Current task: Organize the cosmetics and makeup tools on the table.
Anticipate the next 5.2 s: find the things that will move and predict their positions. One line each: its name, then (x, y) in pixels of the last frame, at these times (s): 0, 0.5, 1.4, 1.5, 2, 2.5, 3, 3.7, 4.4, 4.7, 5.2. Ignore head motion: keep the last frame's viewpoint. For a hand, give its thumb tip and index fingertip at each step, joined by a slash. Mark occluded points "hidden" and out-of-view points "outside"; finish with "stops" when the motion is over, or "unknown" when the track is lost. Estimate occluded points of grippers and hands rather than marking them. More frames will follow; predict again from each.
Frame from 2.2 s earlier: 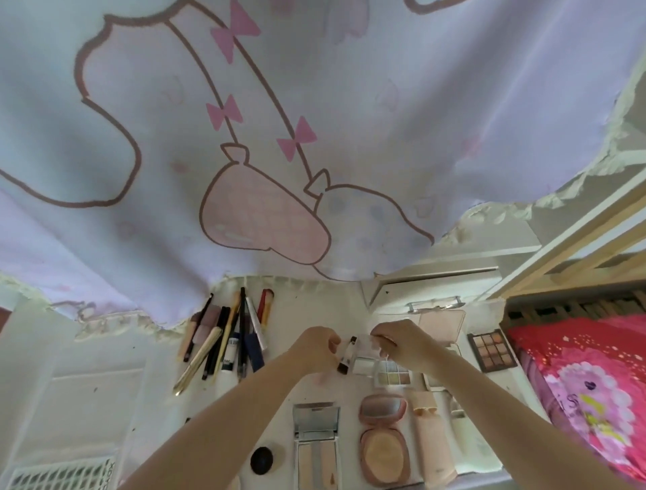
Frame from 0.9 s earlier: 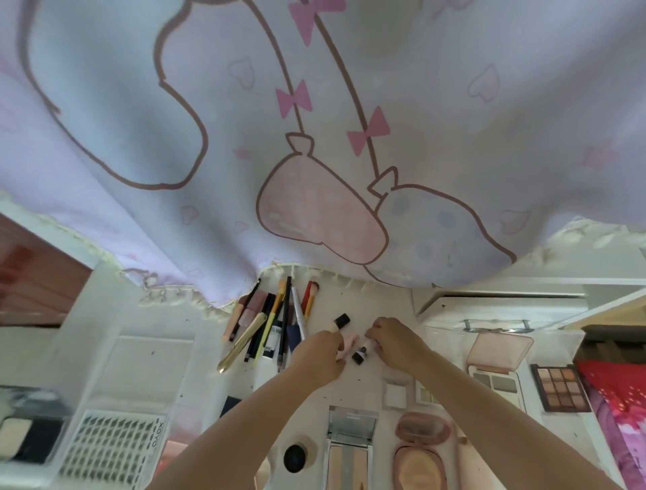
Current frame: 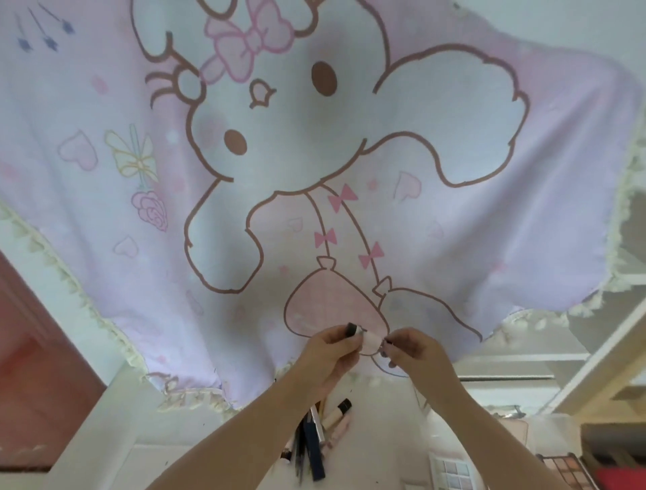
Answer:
pale pink labeled tube with black cap: (365, 337) (350, 305) (359, 277) (364, 284) (363, 291) (355, 312) (357, 323) (371, 380) (391, 400) stops
beige tube with black cap: (337, 413) (337, 413) (337, 413) (337, 413) (337, 413) (337, 413) (337, 413) (337, 413) (348, 413) (352, 412) (355, 411)
left hand: (362, 340)/(367, 333) (340, 311)/(342, 304) (357, 280)/(341, 296) (359, 280)/(344, 275) (353, 285)/(349, 313) (347, 300)/(341, 324) (346, 317)/(338, 339) (360, 384)/(350, 393) (358, 402)/(361, 396) (346, 414)/(342, 404) (354, 404)/(351, 401)
right hand: (382, 350)/(382, 347) (379, 288)/(370, 306) (369, 247)/(371, 286) (370, 253)/(378, 292) (365, 254)/(380, 293) (361, 303)/(362, 314) (362, 326)/(353, 298) (377, 384)/(371, 376) (393, 389)/(395, 397) (398, 385)/(403, 389) (392, 402)/(391, 396)

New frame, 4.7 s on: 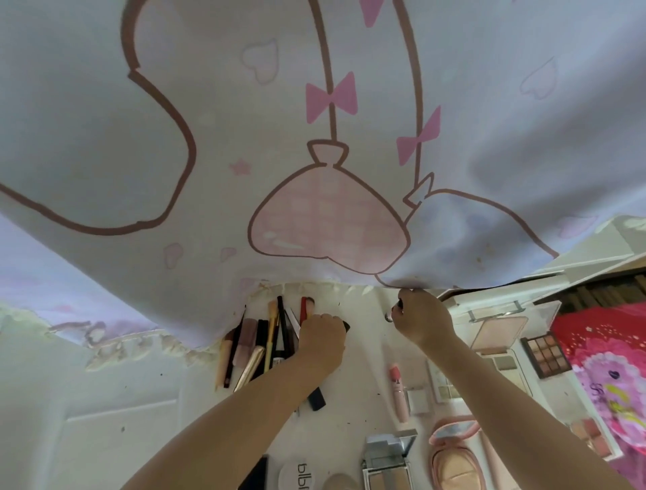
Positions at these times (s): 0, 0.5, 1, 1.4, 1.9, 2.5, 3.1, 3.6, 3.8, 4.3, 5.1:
beige tube with black cap: (344, 327) (350, 329) (369, 324) (386, 317) (401, 333) (386, 309) (374, 311) (369, 308) (371, 304) (371, 308) (375, 333)
left hand: (340, 333)/(332, 321) (351, 325)/(344, 319) (373, 330)/(361, 316) (378, 296)/(360, 315) (385, 293)/(389, 330) (369, 306)/(377, 324) (373, 307)/(376, 276) (348, 335)/(350, 312) (348, 332)/(347, 311) (350, 342)/(349, 322) (369, 338)/(363, 320)
right hand: (401, 298)/(404, 300) (401, 323)/(396, 313) (387, 301)/(389, 338) (399, 283)/(398, 327) (440, 305)/(448, 358) (404, 312)/(402, 306) (393, 296)/(399, 320) (390, 306)/(396, 320) (385, 315)/(389, 302) (400, 318)/(399, 313) (387, 329)/(377, 319)

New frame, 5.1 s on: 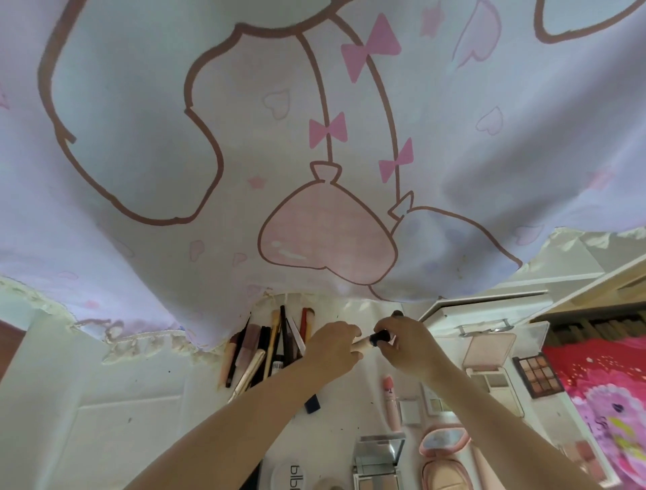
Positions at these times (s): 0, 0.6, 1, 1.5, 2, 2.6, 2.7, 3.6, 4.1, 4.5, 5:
beige tube with black cap: (368, 341) (395, 344) (396, 350) (399, 344) stops
slim pink lipstick: (392, 402) (392, 402) (392, 402) (389, 404) (347, 314) (365, 325) (368, 332) (361, 329) (373, 332) (370, 336) (378, 334)
left hand: (362, 345)/(358, 329) (334, 349)/(329, 340) (325, 355)/(320, 348) (322, 358)/(322, 345) (341, 312)/(351, 315) (352, 319)/(352, 313) (359, 319)/(357, 303) (347, 321)/(342, 346) (352, 327)/(343, 355) (349, 335)/(353, 338) (371, 335)/(370, 333)
right hand: (379, 336)/(370, 328) (402, 334)/(394, 325) (388, 354)/(393, 337) (378, 376)/(379, 371) (360, 332)/(366, 331) (370, 292)/(369, 321) (368, 298)/(378, 332) (438, 278)/(432, 306) (390, 297)/(384, 327) (377, 336)/(369, 328) (404, 380)/(402, 359)

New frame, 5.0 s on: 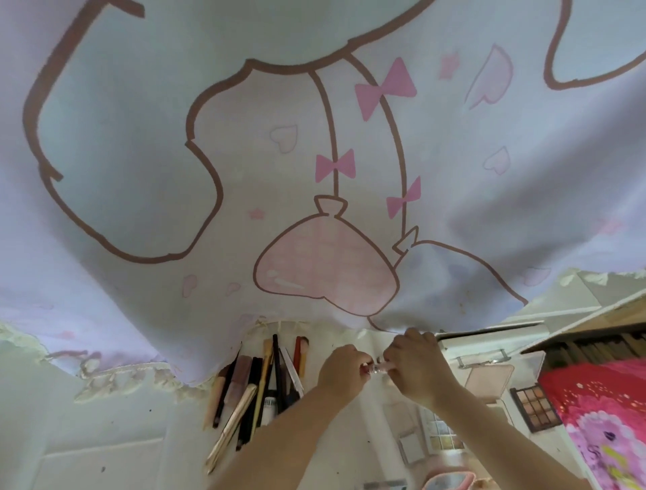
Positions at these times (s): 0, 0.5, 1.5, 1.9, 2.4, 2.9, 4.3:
slim white and silver tube: (292, 371) (292, 371) (292, 371) (300, 373) (361, 357) (380, 382) (366, 367)
left hand: (369, 366)/(367, 363) (370, 360)/(369, 359) (269, 381)/(272, 373) (273, 376)/(278, 352) (336, 343)/(323, 360) (344, 356)/(338, 358) (330, 358)/(326, 351)
right hand: (404, 418)/(403, 395) (400, 407)/(396, 384) (313, 383)/(317, 371) (314, 373)/(308, 371) (373, 307)/(367, 322) (382, 331)/(397, 363) (373, 352)/(370, 352)

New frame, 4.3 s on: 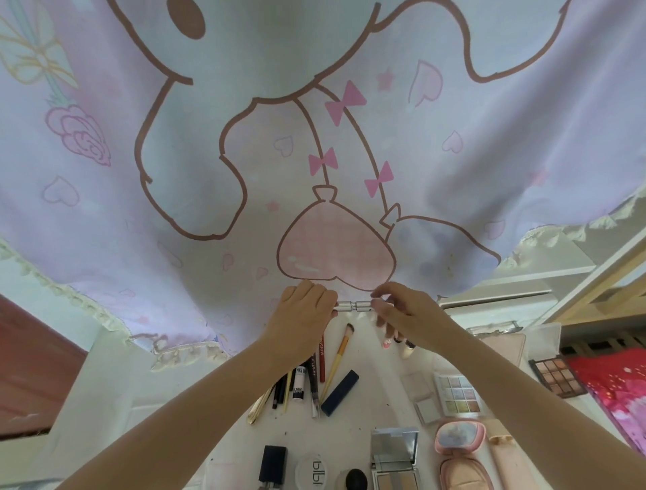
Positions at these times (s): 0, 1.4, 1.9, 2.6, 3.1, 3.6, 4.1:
slim white and silver tube: (354, 305) (400, 348) stops
navy rectangular lipstick: (339, 392) (336, 405) (347, 386) (339, 340) (390, 301) (338, 330) (351, 374)
left hand: (333, 310)/(330, 305) (354, 357)/(357, 352) (347, 384)/(334, 379) (344, 343)/(344, 326) (295, 318)/(292, 315) (325, 331)/(321, 326) (346, 368)/(338, 364)
right hand: (366, 303)/(365, 304) (401, 328)/(399, 326) (398, 338)/(398, 325) (348, 328)/(344, 327) (402, 299)/(396, 307) (364, 324)/(357, 329) (362, 385)/(363, 376)

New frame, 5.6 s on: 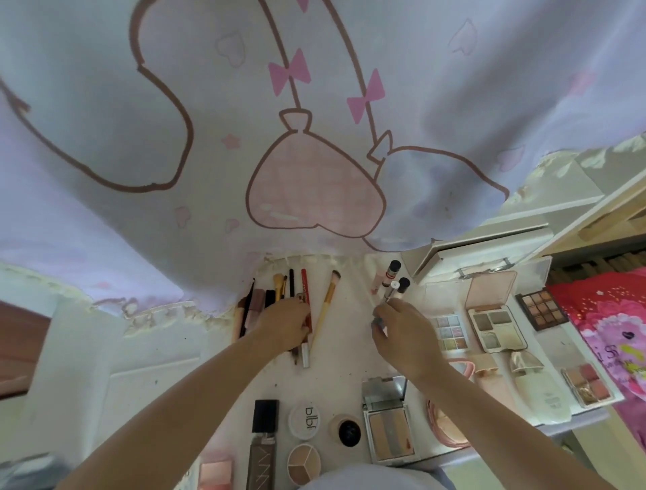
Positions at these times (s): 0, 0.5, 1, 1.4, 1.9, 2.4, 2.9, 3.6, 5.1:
yellow-handled makeup brush: (325, 307) (322, 304) (335, 340) stops
brown lip gloss with silver cap: (305, 343) (305, 343) (305, 343) (294, 320) (321, 282) (321, 269) (329, 263) (340, 274) (366, 292)
left hand: (307, 321)/(305, 316) (277, 335)/(273, 331) (274, 337)/(272, 337) (268, 334)/(268, 333) (316, 289)/(313, 289) (306, 273)/(311, 274) (313, 269)/(317, 267) (323, 281)/(327, 281) (280, 311)/(279, 295)
right hand: (376, 348)/(375, 334) (319, 310)/(323, 310) (312, 330)/(326, 333) (303, 337)/(315, 343) (341, 251)/(343, 270) (340, 243)/(358, 268) (350, 267)/(341, 242) (357, 258)/(357, 261) (371, 276)/(374, 271)

